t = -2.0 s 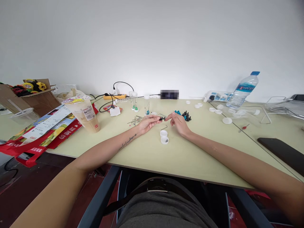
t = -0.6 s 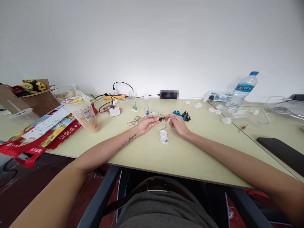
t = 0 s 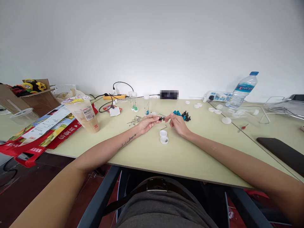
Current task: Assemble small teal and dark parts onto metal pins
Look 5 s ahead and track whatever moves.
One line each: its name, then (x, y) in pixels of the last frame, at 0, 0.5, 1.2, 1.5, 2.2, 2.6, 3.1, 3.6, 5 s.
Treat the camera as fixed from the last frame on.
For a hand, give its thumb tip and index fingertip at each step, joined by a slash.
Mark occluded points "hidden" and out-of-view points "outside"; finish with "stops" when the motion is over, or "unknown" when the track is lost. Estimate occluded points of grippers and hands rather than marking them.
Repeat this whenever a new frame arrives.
right hand: (173, 114)/(165, 121) (172, 113)/(164, 120) (165, 119)/(163, 118) (164, 121)/(163, 120) (164, 121)/(163, 121) stops

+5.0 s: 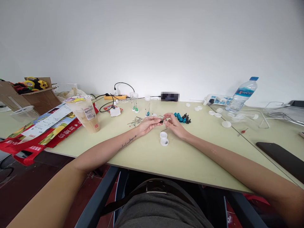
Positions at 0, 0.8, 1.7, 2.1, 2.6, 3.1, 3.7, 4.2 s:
right hand: (165, 120)/(164, 117) (166, 120)/(164, 122) (165, 121)/(165, 125) (167, 118)/(166, 127) (165, 122)/(165, 120) (170, 116)/(165, 124) (171, 116)/(163, 121) (173, 115)/(164, 119)

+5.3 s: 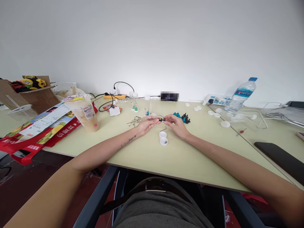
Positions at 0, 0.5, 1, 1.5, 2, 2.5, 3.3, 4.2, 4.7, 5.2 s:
right hand: (165, 121)/(164, 119) (171, 116)/(164, 120) (171, 116)/(163, 118) (165, 120)/(165, 125) (169, 118)/(165, 120) (164, 123)/(164, 121) (170, 119)/(164, 117) (168, 124)/(163, 118) (166, 120)/(164, 122) (167, 124)/(162, 118)

